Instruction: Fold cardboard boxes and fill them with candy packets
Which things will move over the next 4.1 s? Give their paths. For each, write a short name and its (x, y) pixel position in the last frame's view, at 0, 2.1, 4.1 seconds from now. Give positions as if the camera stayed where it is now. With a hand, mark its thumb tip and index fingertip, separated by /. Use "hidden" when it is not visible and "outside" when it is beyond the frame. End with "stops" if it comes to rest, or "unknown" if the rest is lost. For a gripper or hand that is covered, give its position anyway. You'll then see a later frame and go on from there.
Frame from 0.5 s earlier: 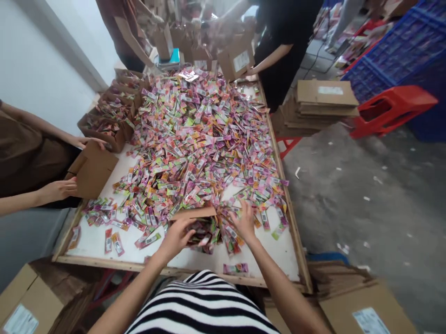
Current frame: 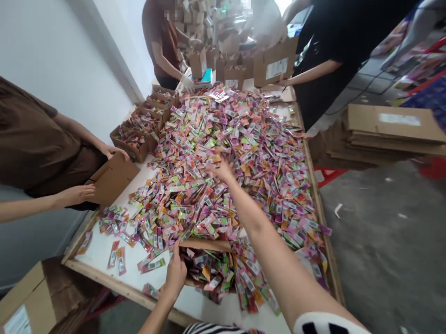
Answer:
small brown cardboard box: (206, 264) (208, 281) hidden
right hand: (212, 168)/(224, 156) (230, 259)/(219, 255) (161, 278)/(162, 269)

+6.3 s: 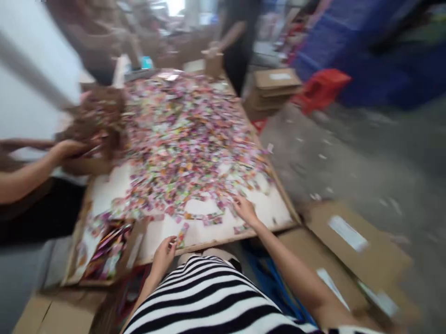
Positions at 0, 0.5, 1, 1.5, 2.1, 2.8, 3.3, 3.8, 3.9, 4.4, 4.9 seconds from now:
small brown cardboard box: (317, 274) (340, 266) (386, 307) (281, 217) (200, 211) (197, 210) (195, 214) (198, 217) (198, 218) (189, 214) (159, 250)
left hand: (177, 243)/(179, 238) (286, 236)/(286, 230) (312, 243)/(302, 243) (221, 195)/(214, 192) (174, 198)/(181, 194) (184, 209)/(183, 204) (183, 225)/(190, 219) (186, 225)/(186, 214) (185, 222)/(186, 213) (191, 241)/(186, 214) (148, 265)/(118, 262)

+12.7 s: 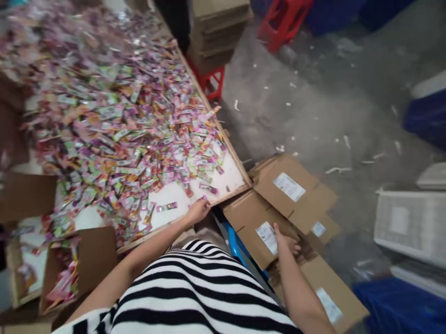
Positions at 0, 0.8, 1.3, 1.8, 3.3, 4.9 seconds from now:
small brown cardboard box: hidden (266, 215) (156, 218) (149, 219) (157, 213) (160, 196)
left hand: (208, 210)/(211, 206) (216, 196)/(213, 189) (116, 208)/(117, 202) unknown

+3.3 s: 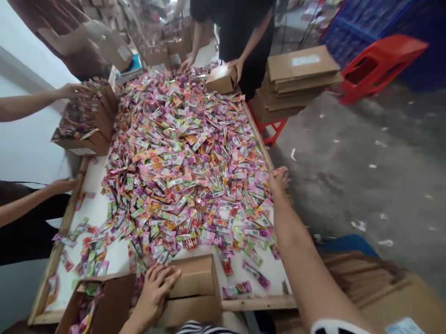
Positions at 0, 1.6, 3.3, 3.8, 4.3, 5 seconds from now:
small brown cardboard box: (190, 289) (196, 257) (179, 281) (189, 268) (189, 272) (183, 270)
left hand: (163, 286)/(179, 271) (199, 274)/(197, 269) (155, 283)/(155, 262) (162, 271)/(163, 253) (164, 272)/(164, 255) (159, 271)/(161, 253)

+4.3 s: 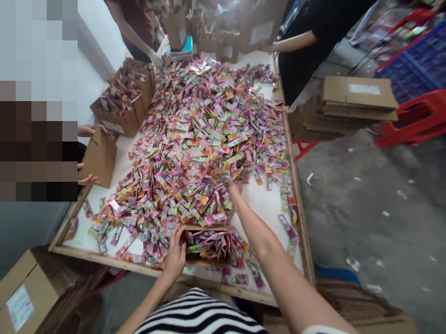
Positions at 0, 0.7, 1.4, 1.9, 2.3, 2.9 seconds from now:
small brown cardboard box: (206, 246) (202, 242) (200, 251) (204, 258) (208, 238) (204, 246)
left hand: (183, 239)/(185, 225) (184, 236)/(186, 222) (195, 231)/(199, 220) (195, 241)/(199, 245) (205, 248)/(210, 242) (203, 249)/(212, 241)
right hand: (227, 178)/(232, 177) (200, 252)/(196, 244) (225, 246)/(221, 240) (224, 251)/(219, 251) (243, 234)/(247, 220) (233, 238)/(233, 237)

